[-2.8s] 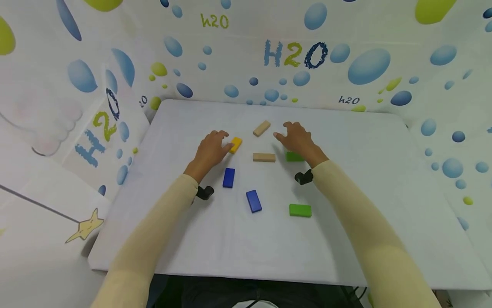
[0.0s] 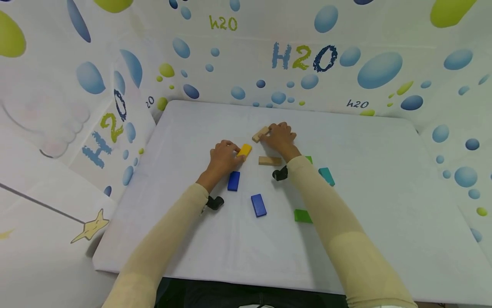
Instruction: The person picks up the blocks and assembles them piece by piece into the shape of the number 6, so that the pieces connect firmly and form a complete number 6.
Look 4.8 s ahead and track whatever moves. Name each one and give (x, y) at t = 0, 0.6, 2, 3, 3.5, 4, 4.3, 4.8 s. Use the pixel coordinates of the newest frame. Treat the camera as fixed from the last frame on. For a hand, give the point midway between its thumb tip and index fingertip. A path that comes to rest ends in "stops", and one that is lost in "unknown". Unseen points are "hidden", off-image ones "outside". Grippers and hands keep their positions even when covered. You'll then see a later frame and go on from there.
right hand: (259, 132) (255, 133) (253, 136) (256, 135) (265, 153) (265, 161) stops

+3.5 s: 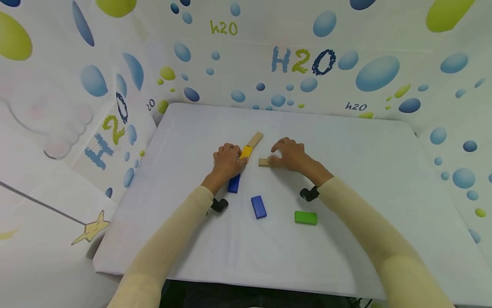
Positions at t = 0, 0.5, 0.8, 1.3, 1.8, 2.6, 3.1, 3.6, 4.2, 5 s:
plain wooden block: (268, 163) (270, 162) (269, 162) (269, 162) (268, 162) (261, 166) stops
right hand: (265, 155) (265, 163) (265, 163) (265, 163) (264, 163) (257, 166) (255, 166) (253, 166) (260, 159) (300, 161)

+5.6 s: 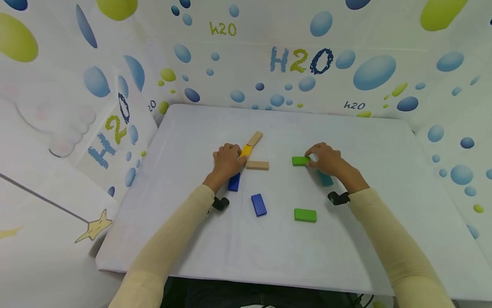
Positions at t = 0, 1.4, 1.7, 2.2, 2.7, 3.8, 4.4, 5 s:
green block: (301, 161) (292, 166) (288, 167) (282, 167) stops
right hand: (300, 160) (291, 167) (287, 168) (281, 169) (279, 168) (277, 168) (297, 161) (321, 172)

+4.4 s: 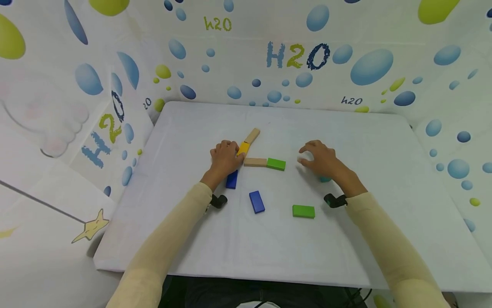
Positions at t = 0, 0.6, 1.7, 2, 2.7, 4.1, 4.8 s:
teal block: (324, 179) (323, 173) (322, 173) (321, 173) (312, 177) (293, 181) (287, 181)
right hand: (294, 157) (318, 168) (320, 171) (320, 173) (310, 177) (291, 183) (285, 183)

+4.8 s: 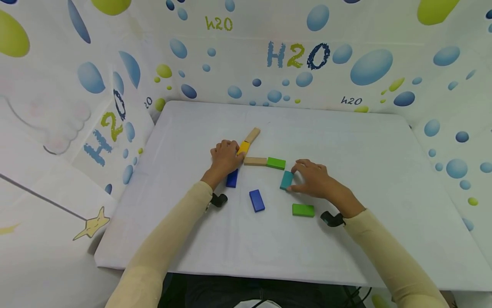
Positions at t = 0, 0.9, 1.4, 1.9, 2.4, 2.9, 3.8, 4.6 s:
green block: (303, 210) (303, 210) (303, 210) (303, 210) (303, 210) (303, 209) (286, 207) (273, 199)

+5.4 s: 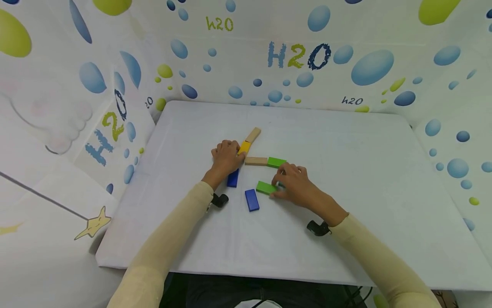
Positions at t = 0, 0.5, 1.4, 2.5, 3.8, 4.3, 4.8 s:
blue block: (252, 200) (252, 200) (252, 200) (251, 200) (245, 188) (245, 181) (245, 181)
right hand: (266, 192) (267, 189) (267, 189) (249, 206) (245, 193) (246, 187) (262, 188)

